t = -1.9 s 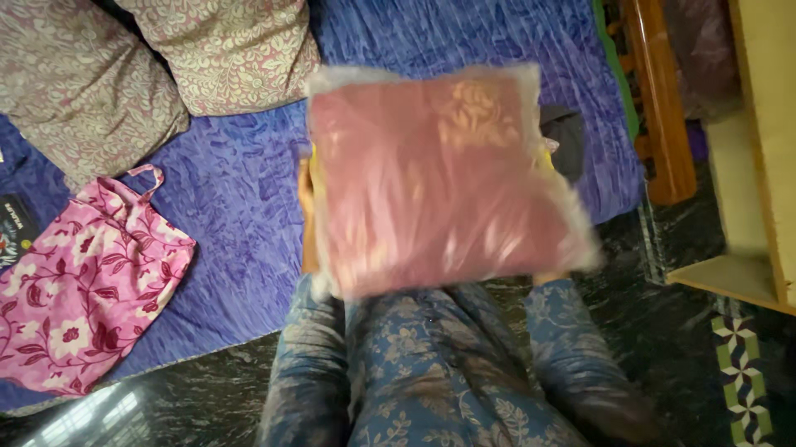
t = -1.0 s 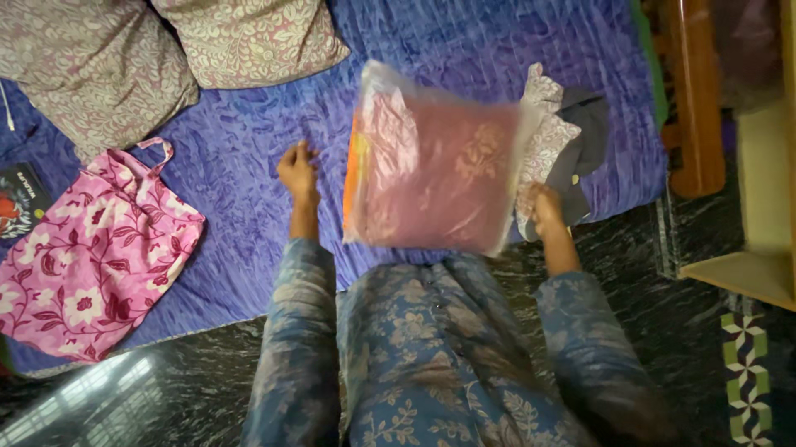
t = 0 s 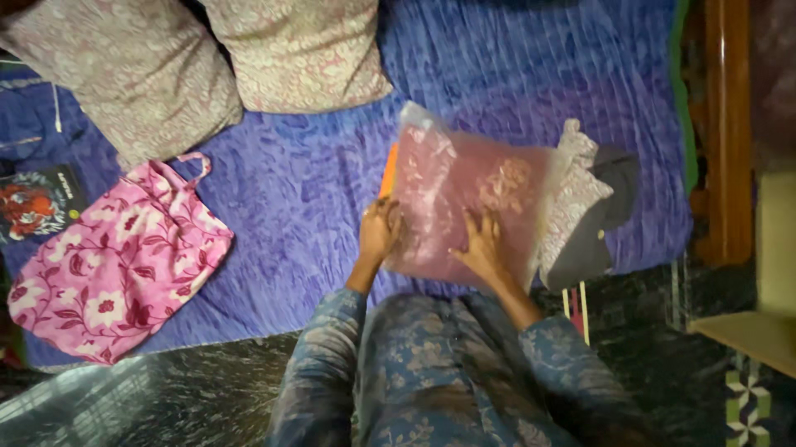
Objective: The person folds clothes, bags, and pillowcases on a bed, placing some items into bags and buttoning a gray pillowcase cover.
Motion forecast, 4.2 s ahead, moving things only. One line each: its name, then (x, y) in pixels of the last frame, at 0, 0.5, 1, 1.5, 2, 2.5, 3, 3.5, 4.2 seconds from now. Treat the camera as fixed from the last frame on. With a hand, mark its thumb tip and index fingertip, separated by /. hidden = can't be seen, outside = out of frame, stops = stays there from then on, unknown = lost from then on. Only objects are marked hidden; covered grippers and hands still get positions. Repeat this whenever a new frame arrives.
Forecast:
floral cushion cover with gray buttoned back: (298, 50) (298, 50) (282, 19) (305, 80) (419, 239) (454, 216) (522, 131) (459, 217) (451, 234)
left hand: (401, 218)/(397, 204) (334, 35)/outside outside (281, 94)/(255, 71) (366, 218)/(358, 203) (389, 217)/(370, 204) (391, 200)/(398, 179) (388, 247)/(387, 222) (475, 274)/(475, 266)
right hand: (453, 252)/(469, 210) (443, 243)/(459, 194) (440, 234)/(458, 188) (443, 234)/(459, 188) (505, 273)/(499, 255) (526, 253)/(531, 237) (593, 230)/(599, 202) (536, 268)/(543, 242) (496, 271)/(506, 258)

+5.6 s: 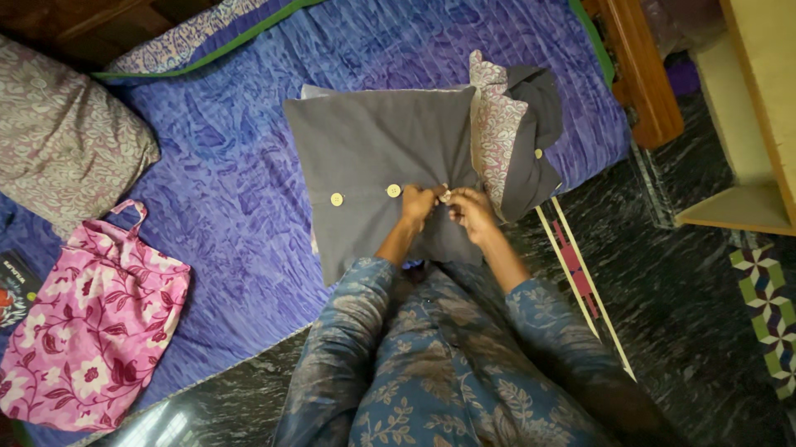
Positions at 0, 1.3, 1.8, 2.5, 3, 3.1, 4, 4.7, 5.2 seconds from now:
floral cushion cover with gray buttoned back: (388, 176) (395, 172) (398, 171) (397, 175) (403, 173) stops
left hand: (444, 185)/(438, 200) (450, 194)/(437, 204) (448, 187)/(440, 181) (447, 187)/(444, 198) (386, 194)/(392, 192) (390, 193)/(394, 191) (402, 195)/(404, 204) stops
right hand: (449, 198)/(449, 196) (460, 191)/(457, 189) (457, 183)/(454, 182) (456, 188)/(454, 184) (408, 197)/(399, 182) (404, 200)/(398, 182) (410, 193)/(414, 189) (405, 192)/(408, 189) (410, 189)/(408, 180)

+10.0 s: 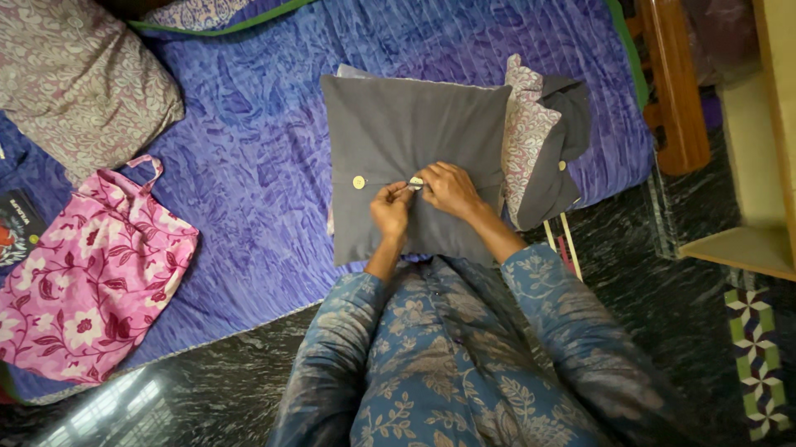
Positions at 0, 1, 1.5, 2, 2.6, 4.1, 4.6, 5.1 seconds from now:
floral cushion cover with gray buttoned back: (417, 165) (424, 171) (434, 169) (438, 172) (434, 172) (433, 179) (430, 175) (428, 174)
left hand: (409, 189)/(406, 185) (350, 191)/(359, 194) (368, 195)/(370, 200) (378, 198)/(384, 203) (378, 202)/(383, 213) (383, 202)/(380, 205) (384, 213)/(372, 194) (409, 232)/(391, 207)
right hand: (425, 189)/(420, 179) (412, 196)/(418, 189) (378, 197)/(378, 185) (386, 196)/(390, 190) (383, 190)/(387, 186) (392, 203)/(380, 200) (400, 183)/(403, 180) (429, 233)/(428, 209)

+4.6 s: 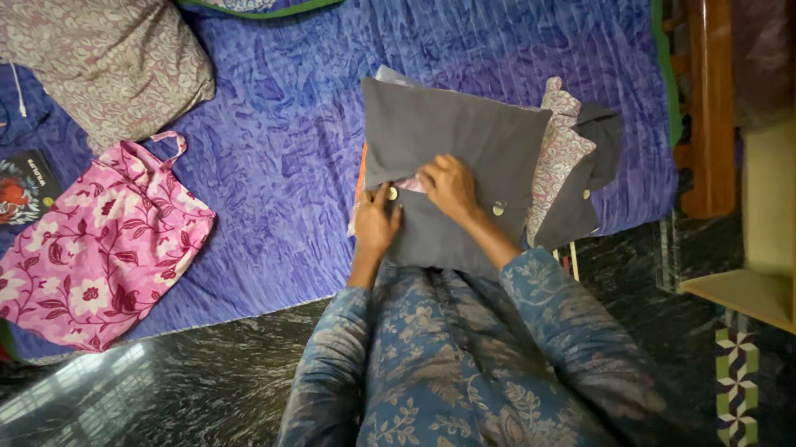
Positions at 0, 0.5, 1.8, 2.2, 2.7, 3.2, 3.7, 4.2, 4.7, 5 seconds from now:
floral cushion cover with gray buttoned back: (450, 174) (448, 173) (430, 151) (428, 115) (430, 110) (429, 103) (412, 169) (255, 216) (290, 230) (271, 187)
red cushion in clear plastic: (410, 184) (410, 184) (434, 212) (434, 179) (438, 173) (464, 163) (558, 230) (630, 232) (507, 141) (490, 140)
left hand: (396, 205)/(387, 184) (420, 229)/(405, 200) (371, 250)/(371, 249) (373, 216)/(378, 207) (371, 208)/(365, 195) (360, 209)/(368, 201) (323, 167)/(332, 166) (223, 206)/(238, 200) (198, 251)/(214, 242) (222, 204)/(240, 178)
right hand: (419, 177)/(422, 175) (440, 232)/(444, 208) (470, 239)/(470, 239) (487, 236)/(476, 224) (486, 226)/(533, 197) (462, 189)/(451, 167) (502, 257)/(480, 236) (660, 246)/(664, 216) (469, 229)/(462, 214) (459, 213)/(453, 203)

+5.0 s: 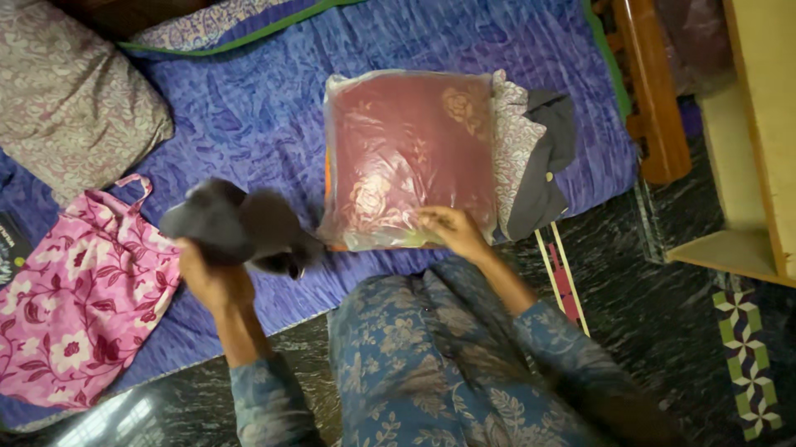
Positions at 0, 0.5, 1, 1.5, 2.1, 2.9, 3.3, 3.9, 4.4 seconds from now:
floral cushion cover with gray buttoned back: (236, 227) (469, 187) (655, 168) (536, 172) (525, 157) (525, 155) (542, 161) (321, 216) outside
floral cushion cover with gray buttoned back: (532, 154) (532, 154) (532, 154) (532, 154) (532, 154) (498, 65) (501, 122) (180, 354) outside
left hand: (187, 251)/(204, 224) (501, 354)/(520, 332) (450, 310)/(460, 266) (429, 300)/(425, 250) (444, 290)/(432, 252) (454, 273)/(431, 251) (478, 262)/(454, 244) (420, 310)/(352, 284) (251, 440)/(254, 408)
right hand: (423, 224)/(418, 215) (496, 197)/(500, 175) (603, 151)/(608, 153) (472, 225)/(480, 209) (478, 177)/(490, 156) (495, 87)/(497, 85) (528, 124)/(537, 111) (378, 275)/(368, 277) outside

